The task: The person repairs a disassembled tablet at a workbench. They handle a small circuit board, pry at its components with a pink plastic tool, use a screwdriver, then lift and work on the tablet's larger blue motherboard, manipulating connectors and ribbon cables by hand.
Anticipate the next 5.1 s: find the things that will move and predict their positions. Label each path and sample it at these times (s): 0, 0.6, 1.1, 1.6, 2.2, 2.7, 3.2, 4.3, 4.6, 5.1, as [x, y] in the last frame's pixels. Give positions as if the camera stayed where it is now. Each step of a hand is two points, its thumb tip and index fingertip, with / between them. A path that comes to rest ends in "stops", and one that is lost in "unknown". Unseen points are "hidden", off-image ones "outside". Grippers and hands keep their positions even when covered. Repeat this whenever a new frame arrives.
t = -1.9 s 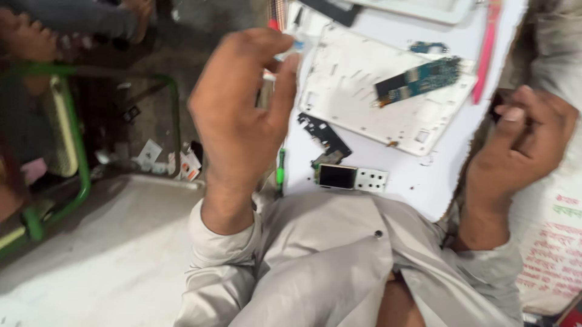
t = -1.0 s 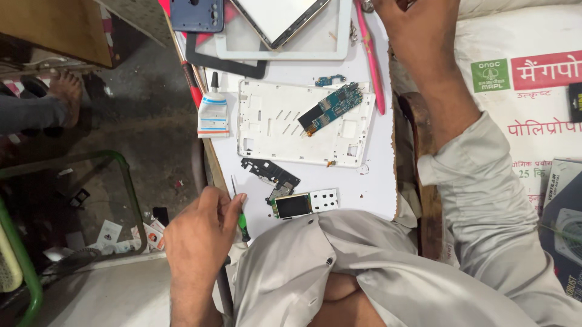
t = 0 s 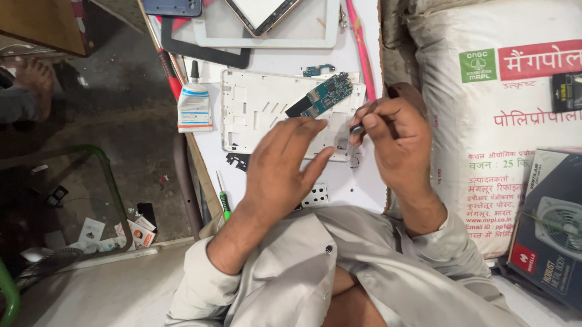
blue motherboard: [320, 97] [320, 97] [320, 97] [320, 97] [320, 97] [319, 78] [324, 80] [328, 79] [335, 96] [338, 101]
metal tweezers: [367, 120] [357, 128] [368, 128] [358, 143] [361, 118] [358, 85] [367, 95] [378, 100] [375, 109] [370, 113]
small round metal speaker: [356, 131] [341, 140] hidden hidden outside stops
left hand: [332, 150]/[322, 123] [336, 148]/[334, 131] [337, 89]/[348, 77] outside [311, 108]/[302, 98] [316, 104]/[308, 70] [311, 98]/[312, 68] [325, 94]/[333, 70] [333, 111]/[341, 74] [336, 118]/[345, 78]
right hand: [370, 117]/[368, 117] [355, 133]/[352, 133] [371, 132]/[369, 127] [349, 144]/[349, 130] [359, 126]/[361, 112] [356, 84]/[357, 73] [359, 91]/[363, 79] [381, 107]/[385, 93] [375, 114]/[377, 102] [371, 118]/[372, 104]

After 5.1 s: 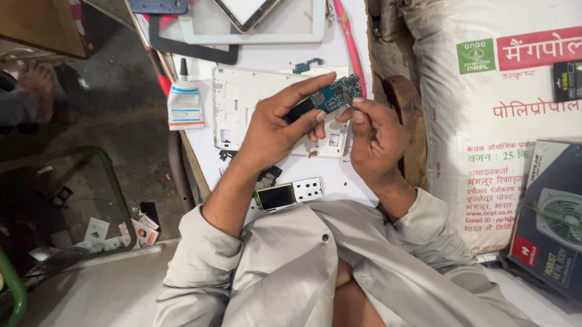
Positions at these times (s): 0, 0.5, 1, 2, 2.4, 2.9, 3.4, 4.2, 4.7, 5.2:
blue motherboard: [325, 99] [328, 106] [328, 106] [327, 102] [326, 101] [320, 89] [319, 78] [322, 89] stops
metal tweezers: [356, 109] [357, 108] [358, 106] [357, 100] [358, 102] [349, 95] [353, 110] hidden hidden hidden
left hand: [324, 115]/[330, 76] [329, 123]/[336, 84] [329, 121]/[337, 84] [327, 118]/[336, 80] [328, 116]/[337, 79] [323, 102]/[333, 68] [318, 88]/[325, 56] [319, 101]/[328, 70] [320, 103]/[327, 73] [319, 106]/[326, 74]
right hand: [357, 114]/[358, 100] [357, 114]/[354, 96] [358, 109]/[351, 95] [359, 104]/[353, 90] [358, 104]/[354, 89] [348, 99]/[343, 81] [360, 115]/[347, 104] outside outside/[441, 317] outside

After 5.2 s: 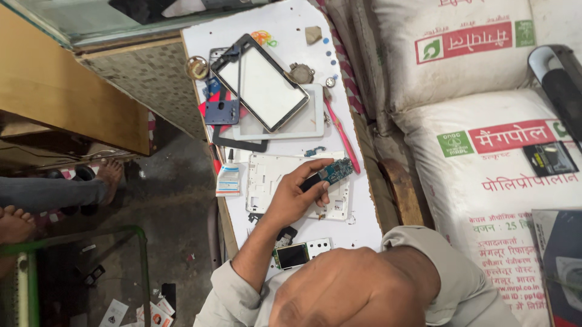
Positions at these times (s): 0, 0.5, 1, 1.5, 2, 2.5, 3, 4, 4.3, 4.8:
metal tweezers: hidden [307, 312] [364, 199] [352, 183] [346, 186] [352, 183] [349, 183] [342, 176] [346, 169] [348, 168]
left hand: [327, 185]/[331, 163] [328, 187]/[332, 165] [326, 185]/[332, 161] [329, 189]/[333, 167] [330, 190]/[334, 166] [329, 190]/[334, 166] [329, 190]/[333, 166] [325, 177]/[331, 158] stops
right hand: outside outside [373, 201]/[366, 196] [353, 182]/[347, 171] [344, 182]/[346, 177] [344, 181]/[348, 179] [344, 184]/[345, 180] [339, 175]/[341, 168] [339, 169]/[341, 165] [342, 167]/[345, 165]

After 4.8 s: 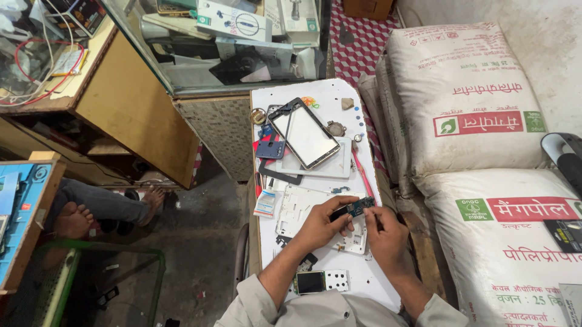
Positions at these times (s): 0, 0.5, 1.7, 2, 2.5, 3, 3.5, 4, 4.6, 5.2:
blue motherboard: [352, 209] [352, 211] [354, 221] stops
metal tweezers: [371, 214] [371, 218] [368, 224] [369, 223] [364, 227] [369, 223] stops
left hand: [350, 217]/[357, 200] [349, 218]/[353, 203] [351, 224]/[356, 214] stops
right hand: [366, 212]/[369, 212] [365, 214]/[368, 213] [365, 224]/[365, 214] stops

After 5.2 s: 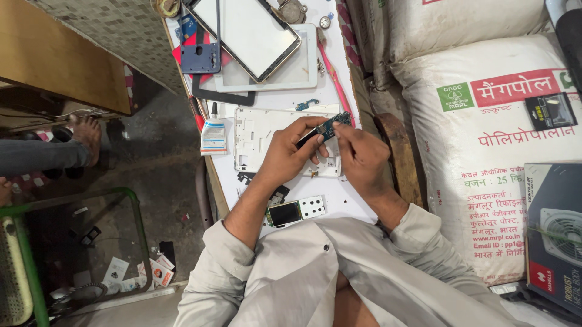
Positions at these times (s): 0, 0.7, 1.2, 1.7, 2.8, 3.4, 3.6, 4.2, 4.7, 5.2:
blue motherboard: [324, 129] [323, 131] [323, 130] [320, 127] [319, 121] [321, 118] stops
metal tweezers: [340, 134] [345, 135] [339, 140] [336, 139] [336, 140] [337, 136] [334, 137] [335, 133] [333, 130] [335, 122]
left hand: [321, 138]/[327, 123] [324, 142]/[327, 123] [322, 143]/[327, 117] [320, 139]/[323, 112] [311, 133]/[320, 105] [315, 132]/[321, 103] [314, 132]/[320, 104] [314, 128]/[319, 103] [318, 131]/[325, 108] [315, 126]/[323, 103]
right hand: [338, 133]/[337, 124] [336, 135]/[339, 129] [333, 137]/[335, 132] [334, 137]/[337, 131] [333, 139]/[332, 132] [334, 134]/[335, 127] [332, 135]/[333, 128] [330, 132]/[332, 124] [332, 131]/[332, 120] [331, 122]/[333, 111]

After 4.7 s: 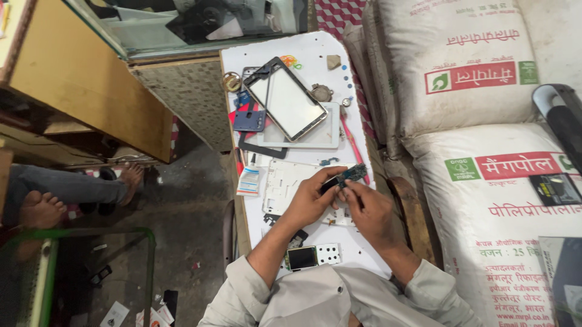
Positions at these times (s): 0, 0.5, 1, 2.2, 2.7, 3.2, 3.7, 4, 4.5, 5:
metal tweezers: [351, 189] [353, 183] [355, 181] [355, 181] [353, 184] [355, 184] [360, 188] [356, 195] [362, 194] [368, 192]
right hand: [350, 190]/[351, 181] [349, 183]/[352, 173] [350, 181]/[352, 174] [350, 181]/[351, 173] [349, 183]/[352, 176] [351, 181]/[355, 178] [357, 186]/[360, 183] [352, 192]/[356, 190] [359, 188]/[361, 186] [362, 187]/[365, 185]

